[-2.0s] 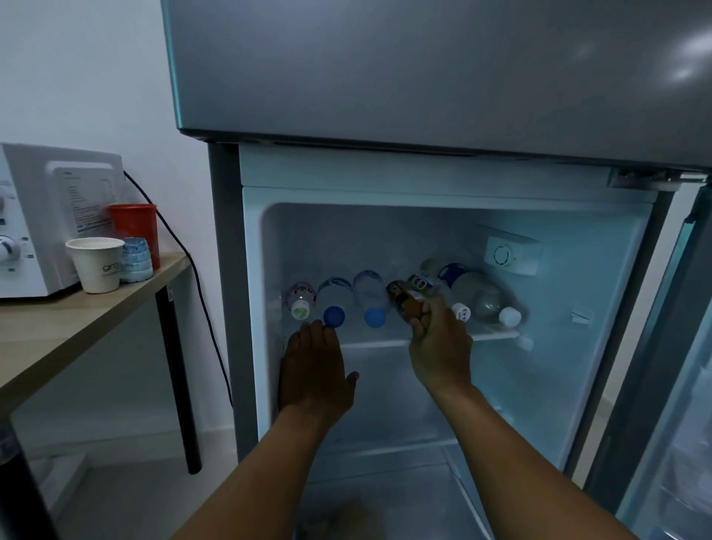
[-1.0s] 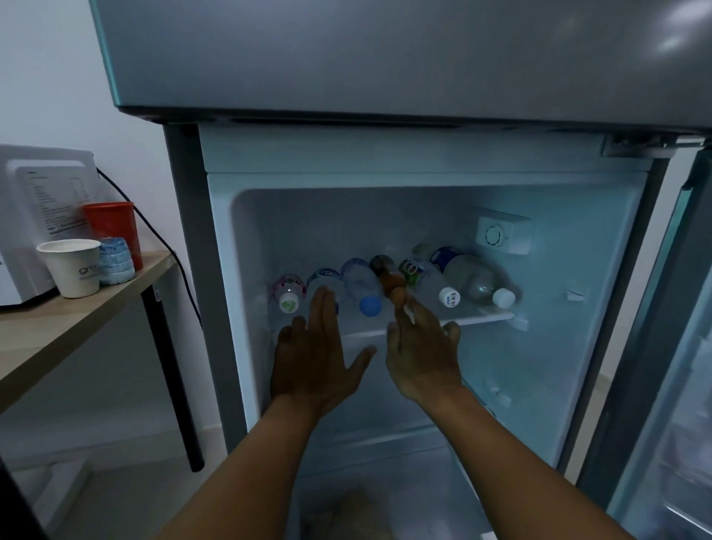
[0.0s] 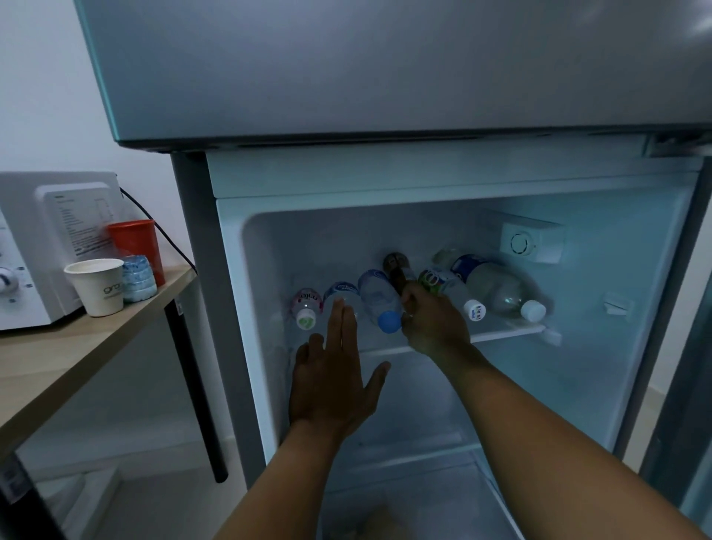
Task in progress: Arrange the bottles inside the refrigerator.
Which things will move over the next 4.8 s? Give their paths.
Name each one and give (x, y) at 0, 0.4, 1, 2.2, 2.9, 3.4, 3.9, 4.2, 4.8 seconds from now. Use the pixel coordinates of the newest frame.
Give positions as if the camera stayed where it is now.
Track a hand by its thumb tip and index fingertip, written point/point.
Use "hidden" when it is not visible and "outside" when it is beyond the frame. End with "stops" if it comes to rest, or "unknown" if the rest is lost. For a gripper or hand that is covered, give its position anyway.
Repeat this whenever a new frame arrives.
left hand: (388, 361)/(346, 306) (389, 361)/(348, 305) (388, 365)/(347, 305) (389, 368)/(348, 305) (390, 373)/(345, 308) (385, 381)/(341, 316) (387, 381)/(349, 314) (386, 382)/(349, 315) (387, 397)/(362, 327)
right hand: (410, 312)/(406, 302) (424, 300)/(422, 299) (430, 306)/(425, 298) (426, 314)/(411, 300) (490, 334)/(531, 299) (453, 322)/(510, 284) (381, 305)/(416, 280) (383, 312)/(400, 283) (437, 371)/(435, 342)

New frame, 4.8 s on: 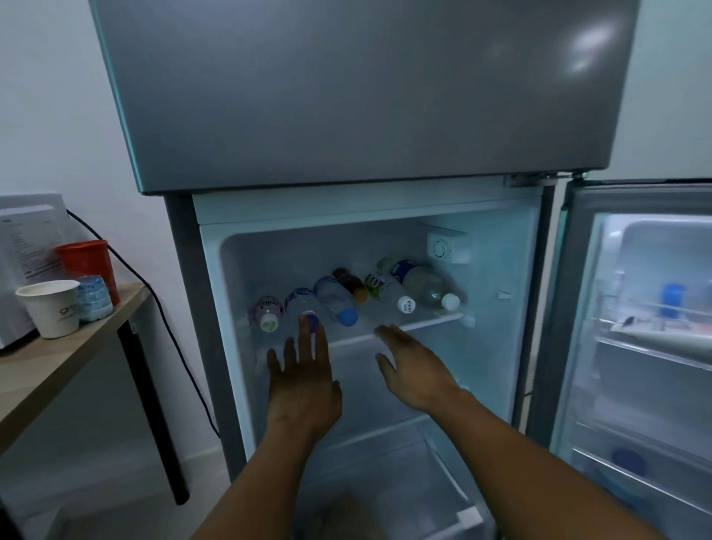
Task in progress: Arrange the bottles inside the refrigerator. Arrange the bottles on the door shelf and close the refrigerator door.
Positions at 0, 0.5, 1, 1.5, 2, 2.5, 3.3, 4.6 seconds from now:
gray refrigerator door with shelves: (645, 367) (645, 367) (645, 367) (645, 367) (645, 367) (645, 367) (645, 367) outside
left hand: (341, 378)/(317, 323) (531, 503)/(517, 454) outside/(648, 475) (664, 525)/(646, 451) (629, 518)/(645, 447) (622, 533)/(651, 446) (711, 511)/(710, 495) unknown
right hand: (379, 354)/(378, 332) (618, 503)/(617, 519) outside outside outside outside outside unknown

